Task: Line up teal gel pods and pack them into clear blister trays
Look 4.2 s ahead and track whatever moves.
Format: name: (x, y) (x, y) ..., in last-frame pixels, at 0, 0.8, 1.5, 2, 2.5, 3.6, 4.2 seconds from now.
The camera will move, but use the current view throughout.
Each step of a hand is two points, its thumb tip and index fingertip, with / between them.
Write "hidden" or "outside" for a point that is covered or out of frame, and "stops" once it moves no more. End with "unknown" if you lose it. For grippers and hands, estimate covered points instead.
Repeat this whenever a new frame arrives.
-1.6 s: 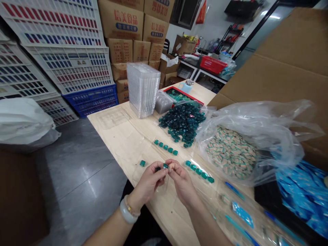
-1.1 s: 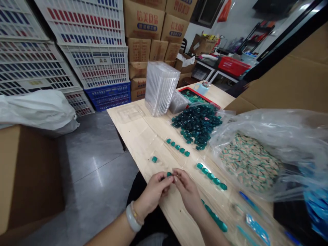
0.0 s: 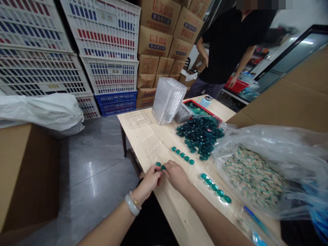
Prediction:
teal gel pod: hidden hidden hidden hidden hidden (212, 144) (208, 165)
left hand: (161, 174)/(162, 170) (178, 191)/(183, 177) (165, 171)/(169, 165) (163, 169)/(167, 162) (191, 141)/(191, 142) (196, 134)/(197, 139) (204, 149)/(202, 156)
right hand: (165, 170)/(163, 169) (180, 189)/(177, 189) (174, 173)/(172, 172) (177, 168)/(178, 160) (194, 147)/(191, 145) (213, 142)/(210, 143) (207, 168)/(207, 168)

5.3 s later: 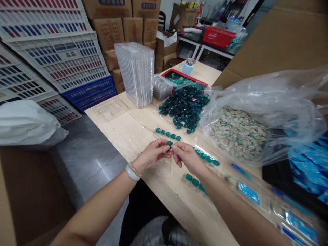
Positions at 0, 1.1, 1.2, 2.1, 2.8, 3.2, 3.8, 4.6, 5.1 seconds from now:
teal gel pod: (170, 143) (161, 158) stops
teal gel pod: hidden hidden hidden hidden hidden hidden hidden (166, 118) (155, 148)
left hand: (172, 147)/(170, 145) (155, 153)/(153, 157) (154, 152)/(153, 156) (163, 158)/(161, 160) (169, 145)/(170, 150) (177, 113)/(177, 110) (181, 104)/(181, 103) (167, 117)/(171, 115) (158, 150)/(158, 147)
right hand: (171, 145)/(174, 153) (159, 161)/(161, 159) (161, 162)/(161, 156) (165, 176)/(156, 172) (170, 152)/(166, 148) (186, 108)/(183, 112) (210, 69)/(212, 71) (188, 108)/(184, 110) (168, 161)/(163, 160)

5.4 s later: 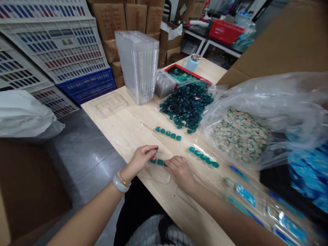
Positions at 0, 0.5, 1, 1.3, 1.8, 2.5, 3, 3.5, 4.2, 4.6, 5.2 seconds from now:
teal gel pod: (156, 149) (181, 161) (161, 154) (143, 125) (144, 131) (144, 131) (144, 131) (144, 131) (144, 131) hidden hidden
teal gel pod: hidden hidden hidden hidden hidden hidden (175, 103) (144, 118) (131, 125) (131, 125) hidden
teal gel pod: hidden hidden hidden hidden hidden hidden hidden (123, 123) (124, 127) (129, 133) (129, 133)
teal gel pod: hidden hidden hidden hidden hidden hidden hidden (125, 128) hidden hidden (119, 139)
left hand: (156, 152)/(158, 148) (196, 170)/(198, 168) (152, 159)/(157, 164) (134, 140)/(133, 129) (131, 128)/(134, 123) (160, 101)/(163, 100) (167, 104)/(167, 101) (126, 124)/(126, 123) (124, 128)/(126, 128) (128, 130)/(133, 133) (117, 142)/(122, 134)
right hand: (165, 168)/(162, 166) (195, 175)/(192, 169) (163, 160)/(162, 157) (140, 125)/(139, 126) (156, 112)/(154, 111) (173, 96)/(175, 96) (177, 103)/(177, 104) (145, 119)/(145, 118) (135, 124)/(131, 120) (129, 132)/(129, 130) (128, 134)/(128, 133)

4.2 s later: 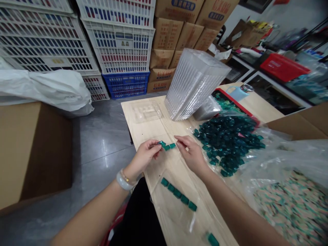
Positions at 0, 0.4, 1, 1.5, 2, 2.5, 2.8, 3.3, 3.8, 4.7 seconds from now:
teal gel pod: (162, 144) (169, 157) (162, 151) (162, 152) (164, 156) hidden hidden hidden hidden hidden
teal gel pod: hidden hidden (151, 154) (150, 154) (151, 156) (162, 158) (165, 160) (165, 168) (159, 156) hidden
left hand: (163, 147)/(162, 146) (168, 153)/(170, 156) (149, 158)/(155, 149) (148, 158)/(155, 149) (149, 160)/(155, 152) (158, 163)/(166, 155) (162, 167)/(170, 154) (165, 166)/(170, 166) (153, 160)/(157, 149) (195, 140)/(200, 135)
right hand: (174, 145)/(170, 139) (171, 157)/(169, 152) (162, 152)/(161, 150) (162, 155)/(162, 152) (165, 158)/(165, 156) (162, 158)/(163, 161) (166, 164)/(168, 164) (168, 166)/(166, 162) (162, 157)/(160, 156) (203, 138)/(203, 140)

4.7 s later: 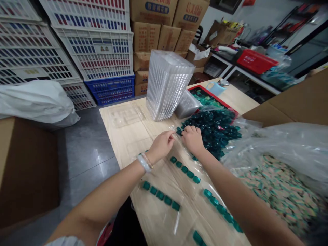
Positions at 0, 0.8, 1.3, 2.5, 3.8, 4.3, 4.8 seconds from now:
clear blister tray for teal pods: (160, 197) (160, 197) (160, 197) (160, 197) (152, 239) outside outside
teal gel pod: hidden (189, 152) (160, 191) (133, 160) (138, 158) stops
left hand: (173, 140)/(177, 133) (191, 150)/(188, 151) (158, 197)/(155, 197) (130, 168)/(131, 152) outside outside outside
right hand: (183, 136)/(184, 138) (192, 152)/(192, 153) (155, 197)/(160, 194) (132, 163)/(130, 160) outside outside outside

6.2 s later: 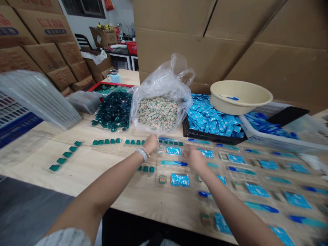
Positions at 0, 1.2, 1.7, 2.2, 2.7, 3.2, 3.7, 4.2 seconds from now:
clear blister tray with five teal pods: (144, 169) (154, 176) (174, 170) (178, 171) stops
clear blister tray with five teal pods: (136, 142) (136, 142) (136, 142) (139, 157) (148, 158) (219, 207) (219, 199) (219, 206)
left hand: (161, 145)/(160, 142) (137, 200)/(139, 188) (160, 176)/(159, 164) (131, 172)/(132, 172) (128, 189)/(130, 190) (212, 219)/(203, 200) (214, 217)/(197, 185) (214, 224)/(213, 202)
right hand: (184, 151)/(186, 145) (161, 201)/(161, 193) (188, 170)/(187, 165) (152, 176)/(147, 166) (158, 179)/(155, 169) (245, 215)/(243, 202) (250, 207)/(244, 196) (241, 212)/(238, 201)

